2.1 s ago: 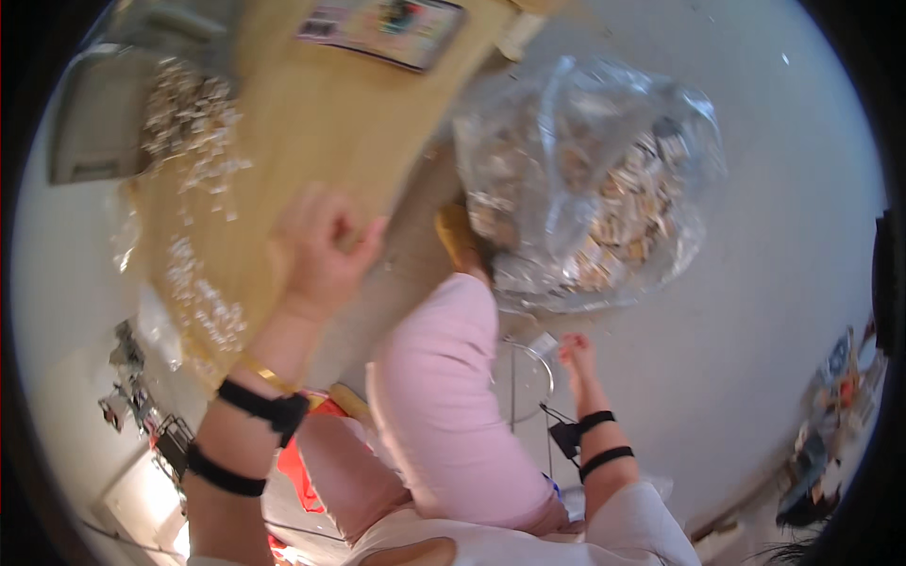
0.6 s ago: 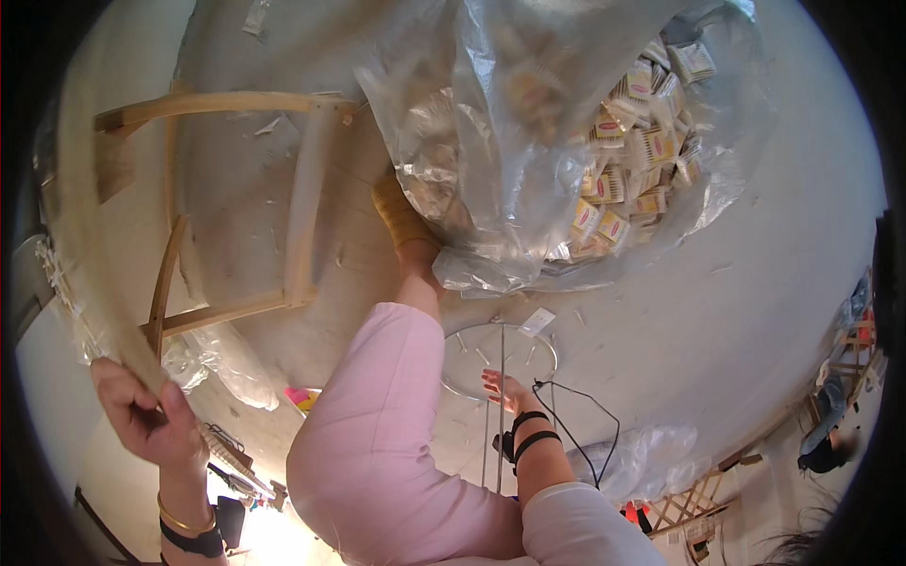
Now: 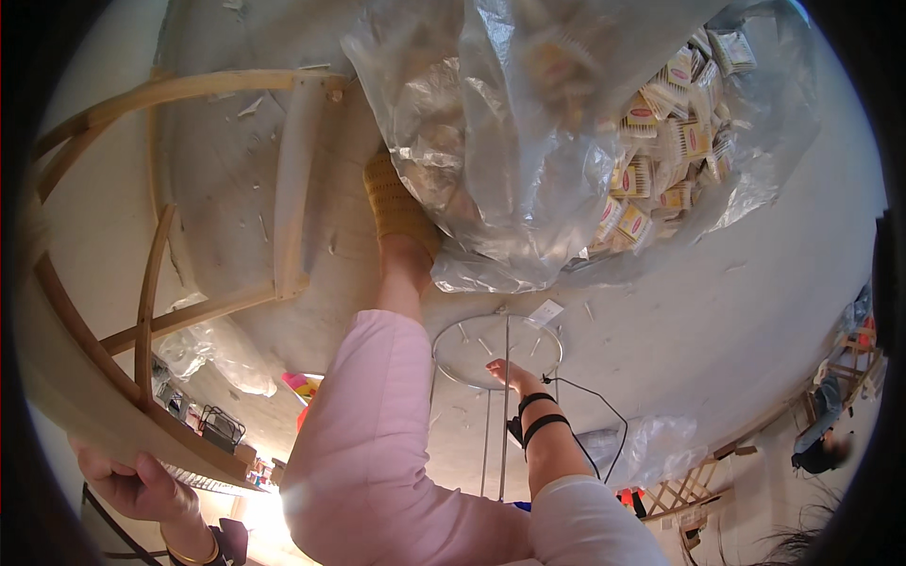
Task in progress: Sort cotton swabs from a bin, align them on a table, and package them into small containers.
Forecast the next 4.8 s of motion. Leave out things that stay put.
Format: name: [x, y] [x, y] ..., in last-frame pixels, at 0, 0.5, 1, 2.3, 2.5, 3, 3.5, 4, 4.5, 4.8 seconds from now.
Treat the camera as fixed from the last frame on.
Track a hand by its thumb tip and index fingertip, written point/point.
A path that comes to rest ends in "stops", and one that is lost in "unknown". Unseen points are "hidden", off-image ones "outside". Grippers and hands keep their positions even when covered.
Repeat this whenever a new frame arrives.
single white-tipped cotton swab: hidden hidden hidden hidden hidden hidden [453, 340] [458, 348] [501, 421] outside
left hand: [143, 451]/[134, 457] [156, 451]/[139, 452] [139, 460]/[129, 465] [142, 473]/[127, 450] [139, 479]/[112, 457] [130, 470]/[119, 464] [140, 460]/[124, 451] [173, 399]/[151, 432] [200, 448]/[181, 450] outside
right hand: [489, 367]/[485, 368] [453, 334]/[450, 334] [460, 349]/[462, 346] [482, 336]/[484, 337] [481, 330]/[475, 336] [473, 327]/[465, 332] [448, 347]/[445, 354] [457, 351]/[454, 361] [501, 433]/[493, 418] outside

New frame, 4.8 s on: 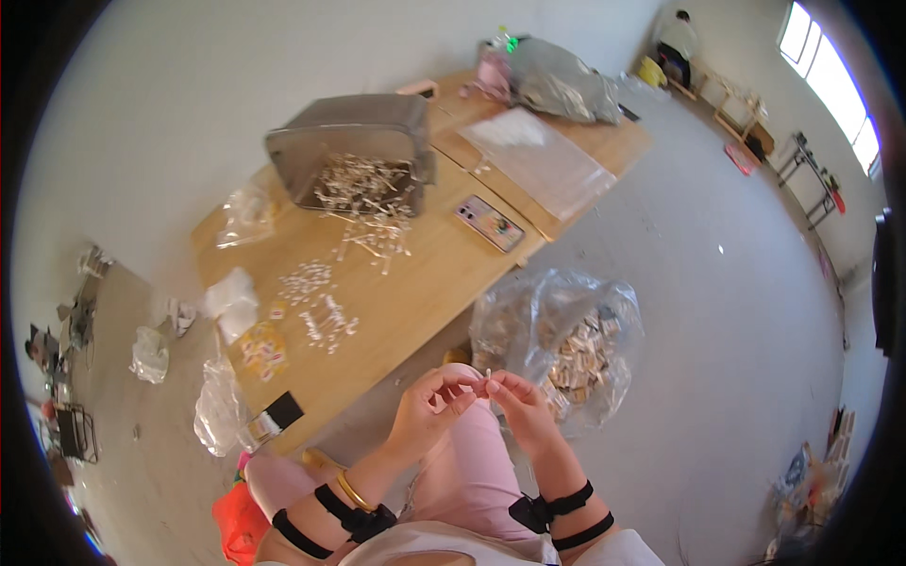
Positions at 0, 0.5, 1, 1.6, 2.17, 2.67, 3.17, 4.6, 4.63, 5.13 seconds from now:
single white-tipped cotton swab: [487, 378] [357, 485] [335, 512] [306, 503] [343, 446] hidden hidden hidden hidden hidden
left hand: [474, 395]/[474, 387] [343, 470]/[347, 463] [332, 512]/[326, 502] [295, 496]/[290, 493] [328, 437]/[325, 437] [367, 407]/[368, 407] [443, 524]/[447, 508] [254, 431]/[243, 426] [251, 429]/[239, 425] [260, 422]/[272, 434]
right hand: [489, 385]/[478, 388] [384, 474]/[396, 472] [329, 535]/[326, 516] [344, 548]/[351, 538] [382, 487]/[375, 472] [478, 420]/[480, 413] [533, 462]/[539, 478] [458, 320]/[463, 336] [441, 325]/[447, 338] [368, 368]/[372, 376]

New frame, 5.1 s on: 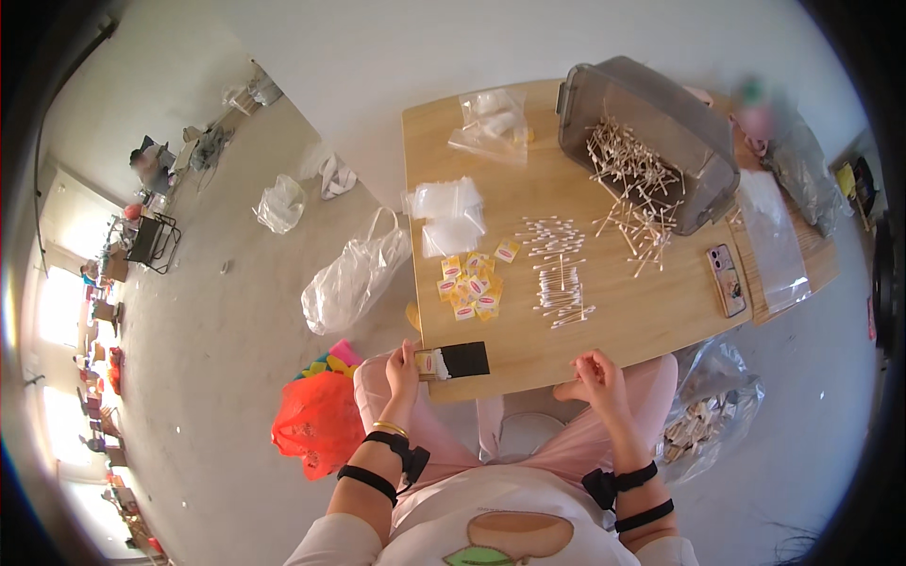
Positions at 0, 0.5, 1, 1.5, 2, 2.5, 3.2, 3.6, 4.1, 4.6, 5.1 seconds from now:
single wooden cotton swab: hidden hidden [582, 309] [600, 294] [587, 311] hidden hidden hidden hidden hidden hidden
left hand: [409, 341]/[411, 354] [395, 346]/[391, 349] [561, 352]/[555, 307] [573, 329]/[556, 285] [567, 342]/[559, 296] [576, 341]/[561, 293] [571, 339]/[556, 294] [564, 343]/[558, 299] [570, 344]/[552, 295] [571, 359]/[556, 309] [574, 351]/[559, 303]
right hand: [580, 359]/[576, 366] [593, 359]/[598, 356] [577, 312]/[596, 307] [602, 307]/[608, 306] [597, 318]/[601, 312] [616, 310]/[623, 303] [610, 311]/[616, 295] [567, 306]/[567, 286] [604, 307]/[612, 289] stops

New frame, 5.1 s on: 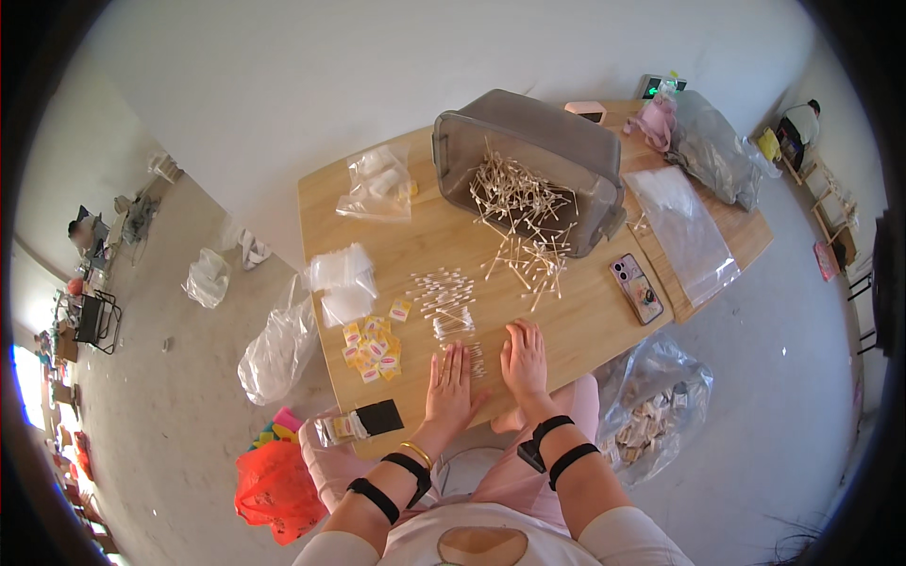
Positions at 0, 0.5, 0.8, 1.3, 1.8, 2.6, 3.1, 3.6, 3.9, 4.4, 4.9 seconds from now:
left hand: [488, 391]/[463, 350] [490, 387]/[462, 346] [488, 385]/[464, 345] [481, 384]/[462, 347] [481, 390]/[462, 351] [474, 386]/[455, 352] [476, 380]/[459, 350] [476, 361]/[457, 337] [480, 380]/[458, 347] [471, 385]/[435, 351] [491, 390]/[467, 352]

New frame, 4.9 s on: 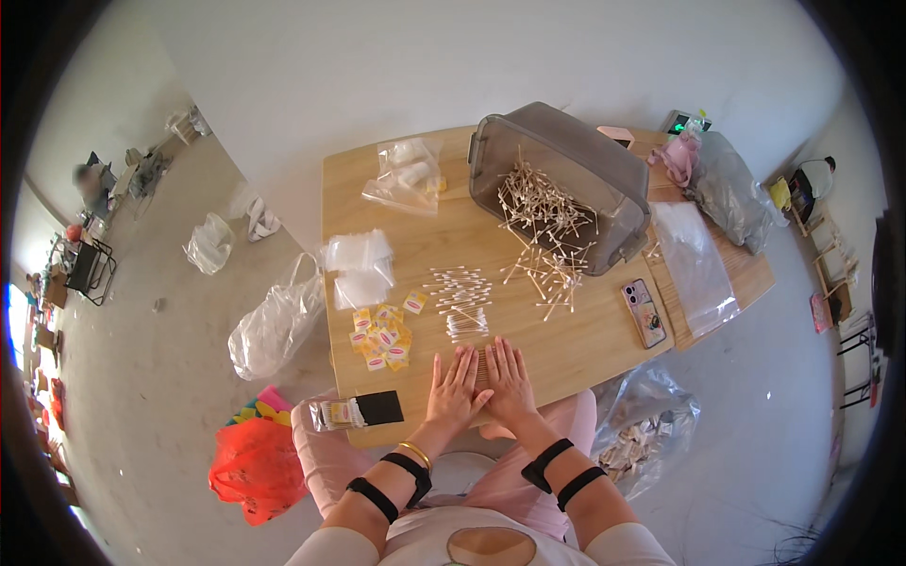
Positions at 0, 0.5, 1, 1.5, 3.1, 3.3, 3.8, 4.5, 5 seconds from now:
small clear packet with yellow label: [335, 413] [335, 413] [335, 413] [352, 409] [357, 407] [354, 408] [350, 410] [359, 405] [344, 409]
bunch of cotton swabs: [481, 368] [482, 368] [456, 382] [381, 406] hidden hidden hidden hidden hidden
left hand: [493, 393]/[473, 353] [491, 390]/[473, 352] [326, 410]/[307, 391] [331, 392]/[341, 404] [333, 393]/[344, 395] [331, 395]/[347, 399] [331, 394]/[342, 399] [345, 396]/[354, 396] [350, 401]/[352, 397]
right hand: [477, 387]/[492, 346] [475, 386]/[490, 343] [453, 397]/[464, 360] [389, 416]/[388, 383] [367, 430]/[374, 387] [375, 430]/[379, 387] [380, 421]/[380, 382] [387, 409]/[379, 389] [386, 417]/[375, 404]

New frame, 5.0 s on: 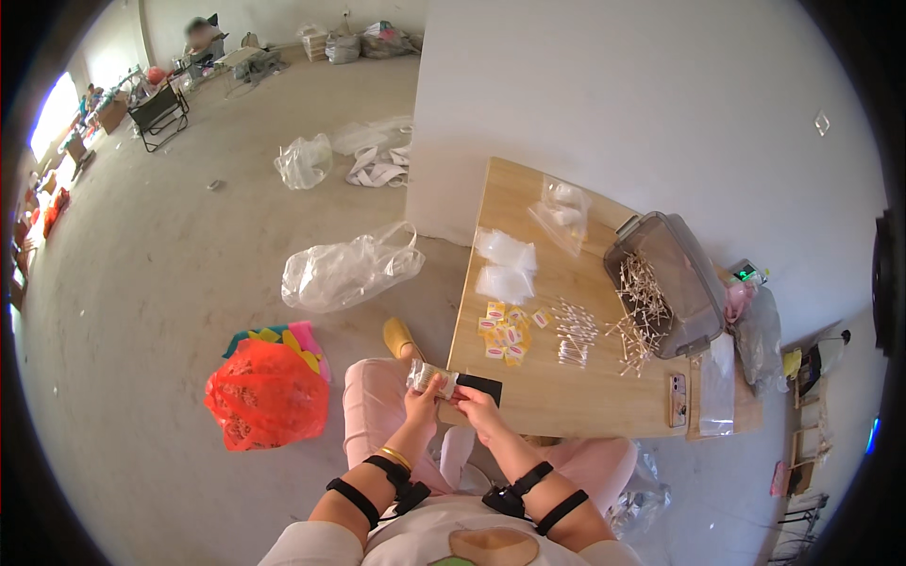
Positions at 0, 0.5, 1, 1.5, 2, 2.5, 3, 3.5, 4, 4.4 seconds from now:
small clear packet with yellow label: [432, 379] [431, 378] [404, 366] [429, 372] [507, 438] [528, 475] [515, 478] [514, 462] [532, 489] [539, 510]
left hand: [438, 374]/[435, 371] [439, 374]/[436, 373] [406, 364]/[408, 365] [421, 378]/[430, 363] [514, 458]/[509, 436] [544, 465]/[514, 464] [529, 468]/[515, 466] [516, 467]/[522, 442] [518, 485]/[552, 444] [532, 505]/[573, 474]
right hand: [461, 402]/[452, 387] [456, 397]/[448, 380] [428, 392]/[417, 381] [467, 376]/[471, 372] [540, 436]/[542, 430] [557, 474]/[561, 466] [540, 482]/[539, 473] [546, 478]/[549, 470] [552, 512]/[562, 510] [564, 526]/[567, 534]

